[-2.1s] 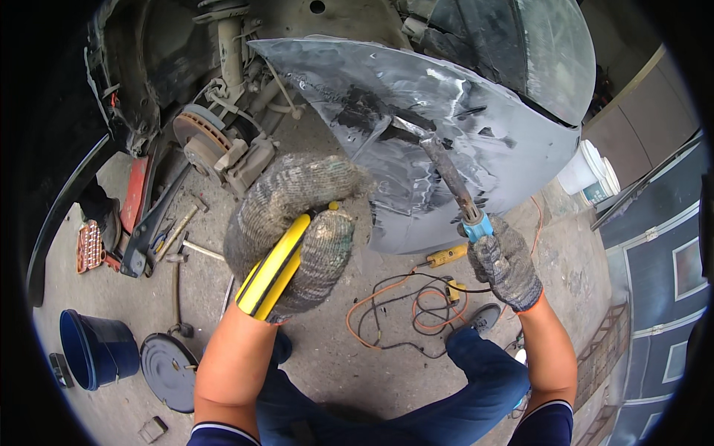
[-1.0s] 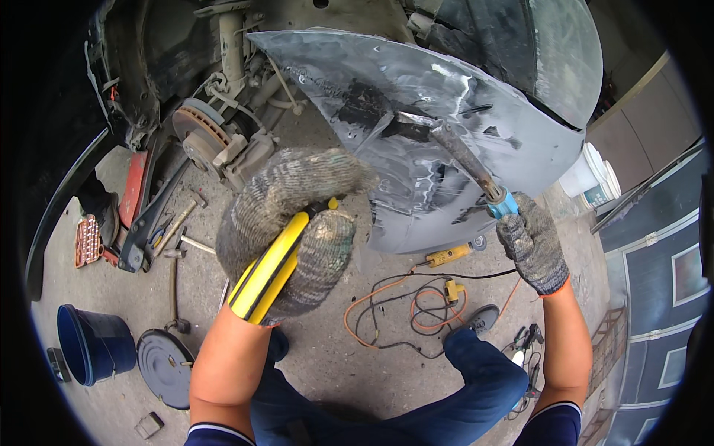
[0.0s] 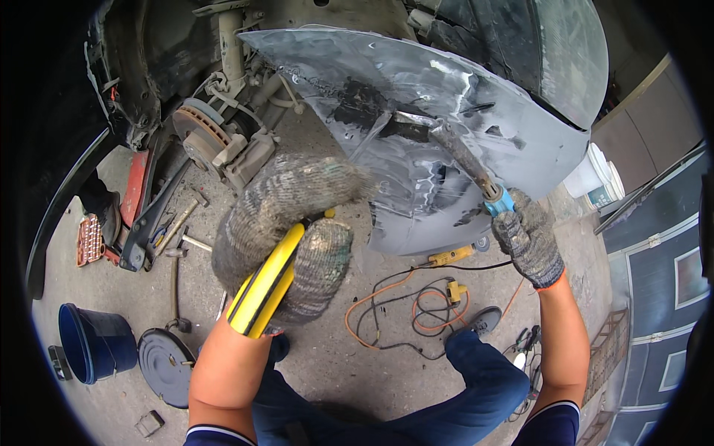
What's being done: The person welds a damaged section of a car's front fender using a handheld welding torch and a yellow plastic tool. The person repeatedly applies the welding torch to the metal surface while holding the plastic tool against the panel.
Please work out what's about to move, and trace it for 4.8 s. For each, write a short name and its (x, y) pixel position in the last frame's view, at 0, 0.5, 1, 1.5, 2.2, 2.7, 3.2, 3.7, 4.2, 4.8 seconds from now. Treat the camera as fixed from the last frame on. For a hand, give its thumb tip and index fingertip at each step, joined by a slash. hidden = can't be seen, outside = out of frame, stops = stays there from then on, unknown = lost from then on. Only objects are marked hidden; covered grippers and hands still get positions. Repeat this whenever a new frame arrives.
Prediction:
blue-handled plastic welding iron: (484, 182) (485, 182) (485, 180) (490, 183) (485, 182) (482, 184) (478, 189) (479, 197) (480, 196) (472, 199)
yellow and black flathead screwdriver: (293, 236) (290, 235) (292, 234) (296, 236) (288, 234) (284, 232) stops
left hand: (357, 238)/(342, 182) (351, 234)/(340, 181) (340, 219)/(346, 182) (365, 241)/(350, 183) (348, 223)/(349, 183) (337, 219)/(342, 184) (333, 216)/(338, 185) (332, 217)/(333, 180) (330, 219)/(332, 181) (331, 222)/(318, 173)
right hand: (495, 213)/(492, 211) (495, 213)/(494, 209) (494, 211)/(495, 202) (502, 216)/(504, 212) (495, 216)/(496, 209) (493, 220)/(491, 215) (490, 225)/(490, 224) (489, 238)/(485, 231) (491, 234)/(488, 233) (486, 238)/(480, 230)

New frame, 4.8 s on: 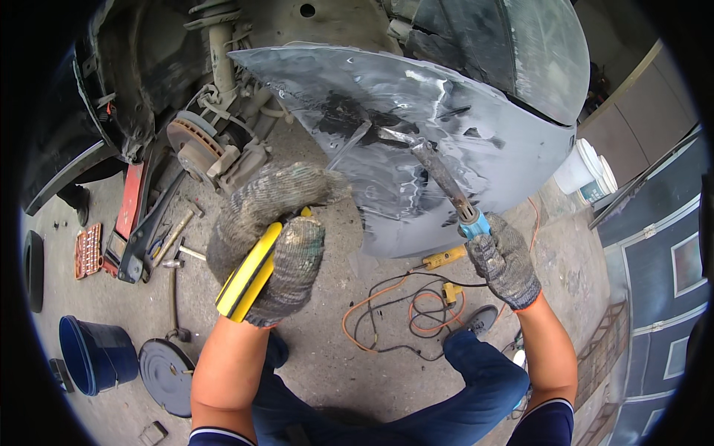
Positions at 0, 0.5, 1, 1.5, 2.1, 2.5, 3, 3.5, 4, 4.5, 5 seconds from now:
blue-handled plastic welding iron: (459, 200) (460, 197) (463, 196) (463, 192) (462, 189) (461, 189) (462, 189) (460, 191) (464, 195) (493, 186) (507, 145)
yellow and black flathead screwdriver: (272, 235) (274, 237) (274, 237) (275, 236) (279, 236) (282, 238) (300, 248) (337, 261) (331, 261) (336, 261) (340, 256)
left hand: (320, 226)/(307, 182) (318, 225)/(316, 188) (320, 225)/(318, 192) (320, 222)/(323, 190) (324, 222)/(327, 183) (327, 226)/(327, 187) (351, 233)/(357, 196) (370, 240)/(383, 207) (377, 238)/(373, 205) (370, 240)/(385, 208) (369, 242)/(384, 205)
right hand: (473, 237)/(468, 229) (471, 233)/(468, 226) (469, 228)/(473, 212) (469, 226)/(472, 213) (465, 224)/(474, 210) (464, 226)/(473, 213) (464, 225)/(475, 212) (464, 228)/(470, 216) (467, 230)/(472, 216) (506, 224)/(516, 207) (549, 189)/(559, 154)

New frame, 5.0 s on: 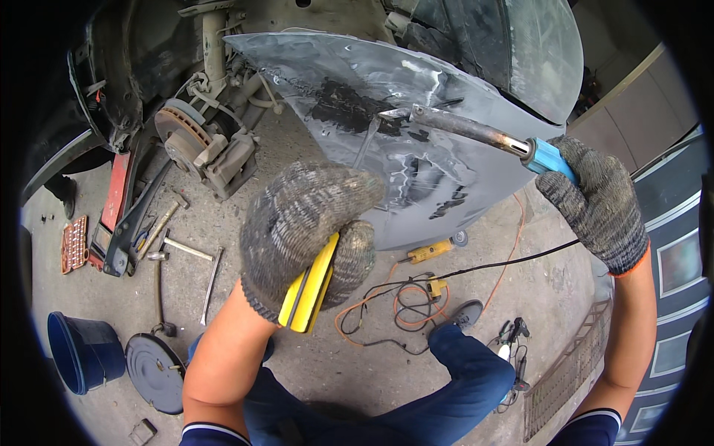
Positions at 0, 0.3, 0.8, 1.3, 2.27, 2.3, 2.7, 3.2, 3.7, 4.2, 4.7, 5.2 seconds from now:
blue-handled plastic welding iron: (499, 139) (499, 138) (498, 138) (498, 150) (501, 159) (501, 162) (491, 180) (434, 184) (434, 186) (425, 184) (432, 195) (424, 196)
yellow and black flathead screwdriver: (330, 244) (327, 244) (331, 243) (336, 244) (328, 239) (328, 240) (320, 239) (314, 240) (312, 237) (310, 239) (295, 252) (287, 255)
left hand: (360, 230)/(376, 193) (360, 230)/(372, 193) (363, 230)/(378, 189) (364, 221)/(374, 193) (359, 227)/(374, 191) (358, 227)/(373, 191) (355, 220)/(372, 186) (357, 222)/(366, 187) (360, 220)/(363, 186) (359, 224)/(361, 186) (340, 237)/(350, 203) (333, 241)/(325, 204)
right hand: (539, 183)/(550, 150) (541, 183)/(553, 149) (542, 184)/(556, 151) (536, 197)/(546, 169) (529, 203)/(538, 180) (529, 203)/(537, 181) (502, 219)/(505, 205) (442, 223)/(447, 204) (438, 225)/(444, 206) (434, 223)/(439, 209) (437, 235)/(438, 224) (433, 234)/(432, 221)

